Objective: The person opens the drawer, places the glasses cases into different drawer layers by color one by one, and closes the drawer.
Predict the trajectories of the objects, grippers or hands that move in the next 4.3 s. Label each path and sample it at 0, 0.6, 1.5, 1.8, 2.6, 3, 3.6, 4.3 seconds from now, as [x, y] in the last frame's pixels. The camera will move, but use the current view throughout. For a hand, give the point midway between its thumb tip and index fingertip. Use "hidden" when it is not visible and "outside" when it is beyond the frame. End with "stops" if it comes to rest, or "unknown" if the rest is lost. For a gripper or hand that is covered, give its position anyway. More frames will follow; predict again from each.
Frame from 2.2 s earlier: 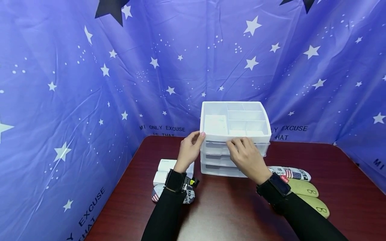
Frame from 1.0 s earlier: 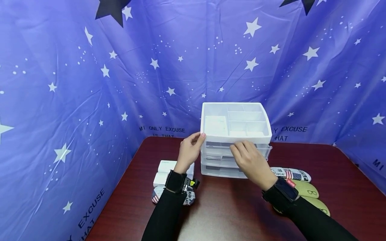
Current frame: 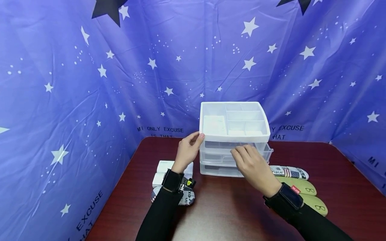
clear plastic drawer: [235, 151] [236, 152] [236, 154] [237, 155] [237, 157] [237, 158] stops
right hand: [242, 153] [242, 155] [243, 159] [243, 159] [244, 163] [245, 165] [246, 170] [247, 172]

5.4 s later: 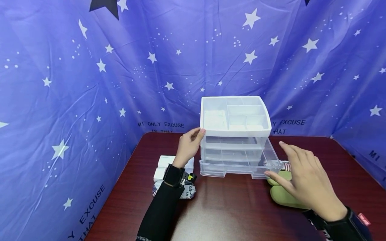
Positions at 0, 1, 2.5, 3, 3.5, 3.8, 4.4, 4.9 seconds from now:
green glasses case: [296, 197] [296, 197] [295, 198] [294, 198] [294, 196] [296, 183] [306, 162] [307, 144]
right hand: [279, 160] [287, 175] [295, 202] [295, 201] [296, 197] [301, 186] [317, 165] [317, 147]

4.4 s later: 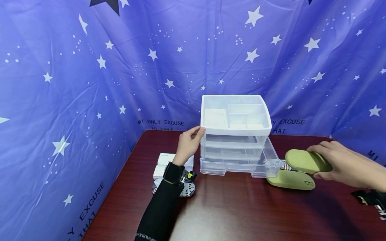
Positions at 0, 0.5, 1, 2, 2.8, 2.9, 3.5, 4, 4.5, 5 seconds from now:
green glasses case: [311, 162] [311, 143] [295, 137] [259, 137] [242, 146] [242, 147] [243, 154] stops
right hand: [317, 165] [317, 147] [301, 140] [264, 139] [245, 149] [244, 151] [246, 158] [246, 158] [254, 161] [262, 165]

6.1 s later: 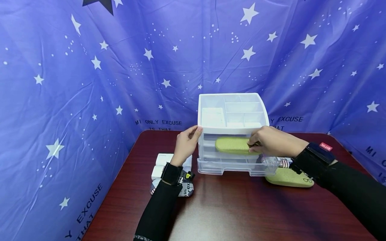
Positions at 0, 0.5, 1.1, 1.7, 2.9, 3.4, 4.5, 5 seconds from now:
green glasses case: [289, 177] [289, 177] [289, 177] [289, 177] [289, 177] [288, 179] [287, 169] [290, 155]
right hand: [257, 152] [255, 151] [268, 138] [285, 145] [285, 178] [289, 181] [289, 171] [294, 158]

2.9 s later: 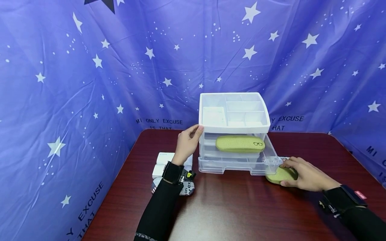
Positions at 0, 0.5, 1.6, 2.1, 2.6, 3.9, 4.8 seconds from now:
green glasses case: [289, 176] [289, 179] [289, 168] [291, 154] [295, 142] [288, 127] [252, 138]
right hand: [286, 177] [290, 180] [290, 170] [295, 157] [300, 145] [290, 129] [257, 140]

